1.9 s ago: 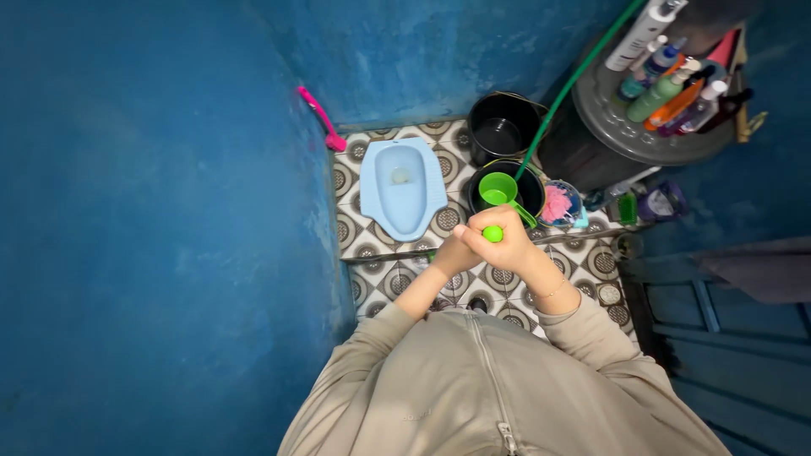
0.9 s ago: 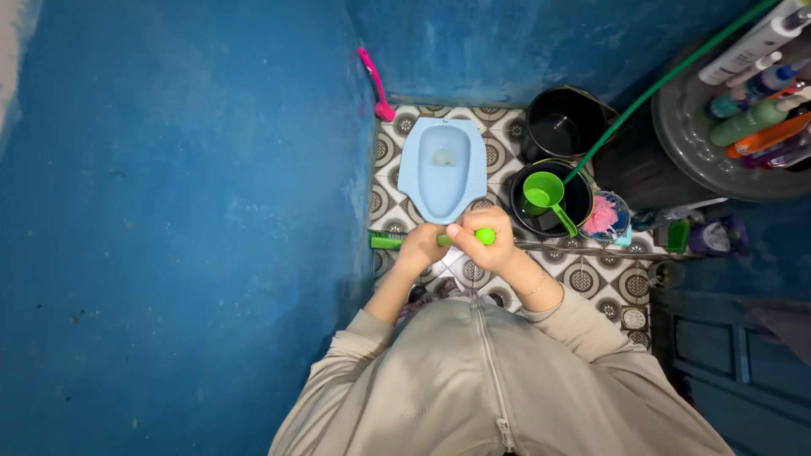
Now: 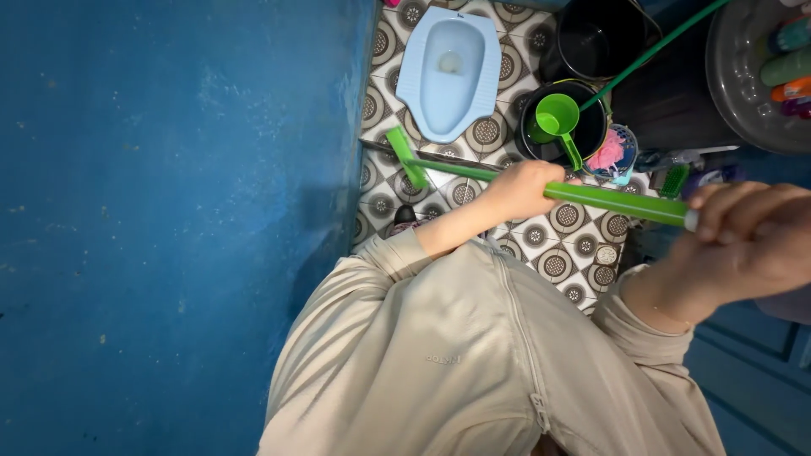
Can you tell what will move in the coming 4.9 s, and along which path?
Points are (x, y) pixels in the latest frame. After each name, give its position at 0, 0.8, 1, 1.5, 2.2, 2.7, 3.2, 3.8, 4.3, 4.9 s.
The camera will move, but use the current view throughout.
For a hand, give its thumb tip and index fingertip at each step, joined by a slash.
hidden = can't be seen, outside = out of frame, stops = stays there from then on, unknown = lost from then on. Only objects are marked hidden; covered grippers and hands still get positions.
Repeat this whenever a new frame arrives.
green long-handled scrub brush: (520, 182) (506, 148) (489, 145) (458, 121) (477, 174) (471, 123) (476, 89) (464, 140) (468, 179) (458, 123)
left hand: (573, 186)/(547, 194) (514, 152)/(530, 138) (488, 148)/(513, 145) (480, 129)/(469, 126) (508, 167)/(488, 179) (499, 129)/(483, 136) (493, 111)/(486, 112) (493, 149)/(477, 153) (499, 174)/(483, 187) (485, 135)/(478, 138)
right hand: outside/(755, 231) (702, 200)/(690, 198) (591, 237)/(610, 243) (490, 194)/(499, 225) (584, 232)/(608, 281) (555, 175)/(565, 225) (534, 152)/(531, 195) (546, 197)/(557, 243) (563, 242)/(587, 294) (535, 179)/(533, 225)

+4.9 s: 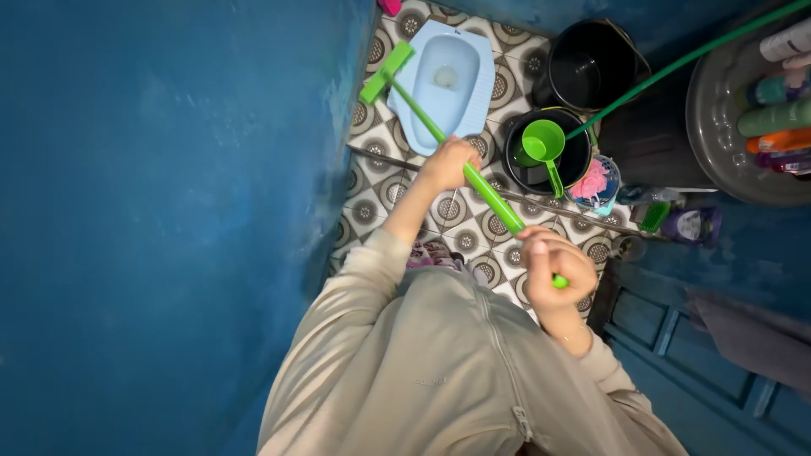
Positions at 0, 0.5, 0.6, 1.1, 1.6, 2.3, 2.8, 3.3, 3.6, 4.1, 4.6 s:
green long-handled scrub brush: (460, 161) (463, 127) (464, 136) (456, 189) (457, 190) (467, 115) (459, 156) (461, 206) (459, 193) (456, 120) (458, 115)
left hand: (481, 168)/(473, 170) (474, 141)/(472, 143) (480, 148)/(475, 149) (482, 191)/(469, 193) (481, 190)/(468, 195) (479, 129)/(481, 132) (481, 163)/(471, 164) (488, 201)/(475, 207) (484, 187)/(472, 195) (478, 133)/(475, 136) (480, 132)/(473, 133)
right hand: (541, 234)/(536, 276) (534, 201)/(524, 239) (544, 207)/(536, 248) (547, 256)/(561, 302) (553, 256)/(565, 306) (534, 179)/(528, 223) (547, 218)/(552, 265) (560, 277)/(578, 326) (558, 260)/(573, 311) (527, 180)/(526, 227) (534, 176)/(530, 223)

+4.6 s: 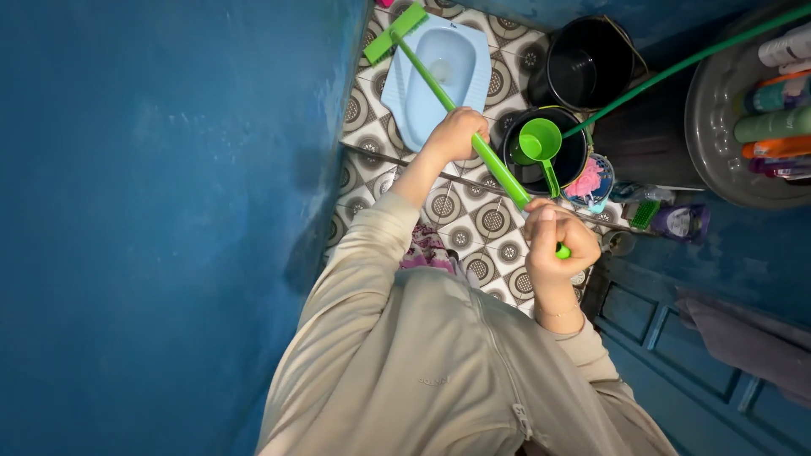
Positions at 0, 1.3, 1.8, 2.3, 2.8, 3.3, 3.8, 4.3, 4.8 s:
green long-handled scrub brush: (468, 129) (459, 178) (453, 119) (448, 149) (459, 193) (454, 163) (436, 105) (443, 132) (442, 198)
left hand: (486, 142)/(479, 142) (485, 172)/(472, 180) (464, 135)/(467, 136) (477, 151)/(458, 159) (483, 190)/(472, 192) (473, 164)/(462, 168) (454, 120)/(444, 122) (466, 141)/(452, 144) (471, 193)/(457, 197)
right hand: (551, 204)/(544, 250) (549, 264)/(562, 309) (538, 188)/(535, 235) (540, 211)/(547, 264) (553, 268)/(574, 316) (538, 232)/(548, 277) (466, 170)/(469, 211) (512, 199)/(513, 242) (531, 275)/(546, 320)

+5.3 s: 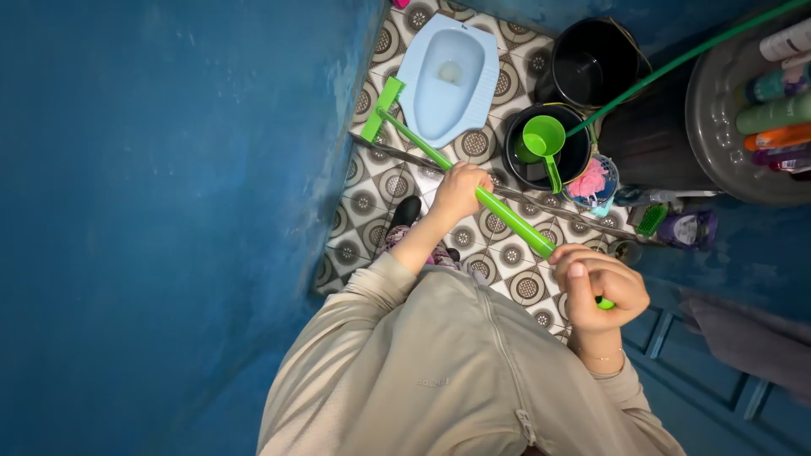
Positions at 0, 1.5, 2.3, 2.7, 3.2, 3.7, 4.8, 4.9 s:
green long-handled scrub brush: (470, 185) (456, 148) (464, 169) (455, 106) (457, 84) (458, 141) (482, 110) (486, 100)
left hand: (493, 184)/(482, 193) (480, 157)/(467, 160) (491, 168)/(479, 182) (480, 123)/(467, 126) (477, 104)/(464, 104) (481, 147)/(464, 154) (497, 127)/(489, 129) (500, 117)/(492, 119)
right hand: (576, 254)/(593, 307) (548, 203)/(554, 254) (558, 245)/(584, 296) (513, 167)/(522, 214) (501, 135)/(501, 180) (531, 194)/(546, 246) (564, 190)/(548, 234) (559, 180)/(542, 220)

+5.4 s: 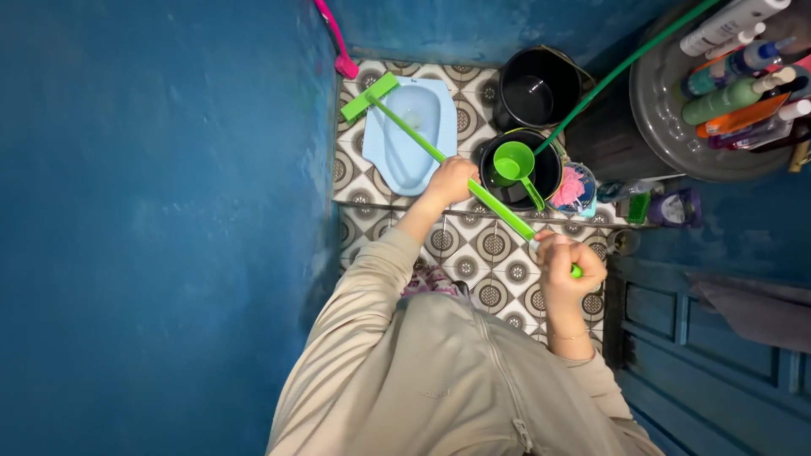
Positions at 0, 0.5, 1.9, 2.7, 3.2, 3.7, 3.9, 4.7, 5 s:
green long-handled scrub brush: (460, 175) (460, 231) (458, 161) (456, 216) (451, 180) (511, 196) (533, 204) (473, 186) (520, 190)
left hand: (474, 183)/(472, 184) (480, 228)/(472, 235) (474, 169)/(468, 171) (478, 208)/(467, 217) (468, 185)/(460, 188) (517, 214)/(514, 211) (530, 222)/(534, 222) (479, 200)/(477, 200) (519, 209)/(521, 209)
right hand: (562, 235)/(556, 272) (578, 288)/(598, 337) (552, 213)/(551, 255) (572, 260)/(588, 308) (530, 245)/(528, 283) (611, 296)/(595, 329) (635, 317)/(621, 344) (572, 265)/(564, 303) (606, 285)/(589, 318)

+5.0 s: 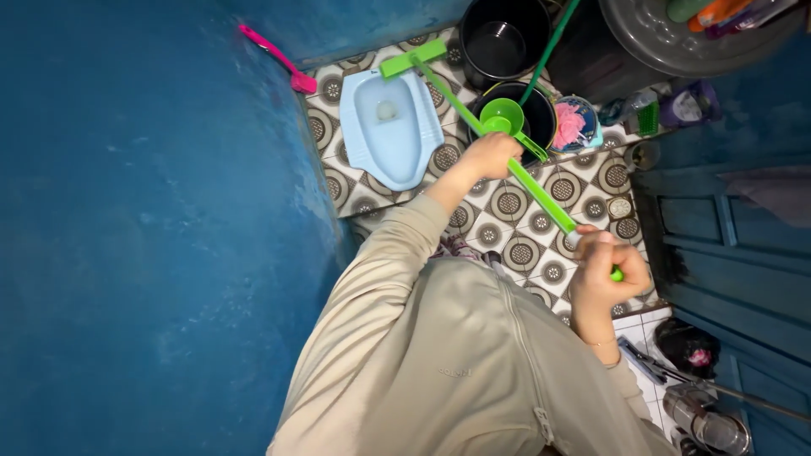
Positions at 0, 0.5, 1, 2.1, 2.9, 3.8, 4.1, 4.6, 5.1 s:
green long-handled scrub brush: (499, 151) (464, 151) (468, 157) (442, 162) (449, 162) (503, 164) (452, 164) (459, 168) (483, 166)
left hand: (508, 166)/(511, 165) (476, 164)/(474, 163) (481, 167)/(477, 167) (457, 169)/(452, 171) (463, 172)/(460, 172) (504, 182)/(512, 180) (463, 178)/(463, 176) (472, 179)/(469, 179) (492, 179)/(491, 180)
right hand: (607, 232)/(598, 270) (569, 214)/(562, 252) (576, 221)/(571, 259) (551, 217)/(552, 254) (557, 223)/(552, 258) (623, 251)/(616, 282) (564, 225)/(559, 260) (580, 227)/(577, 264) (591, 241)/(584, 276)

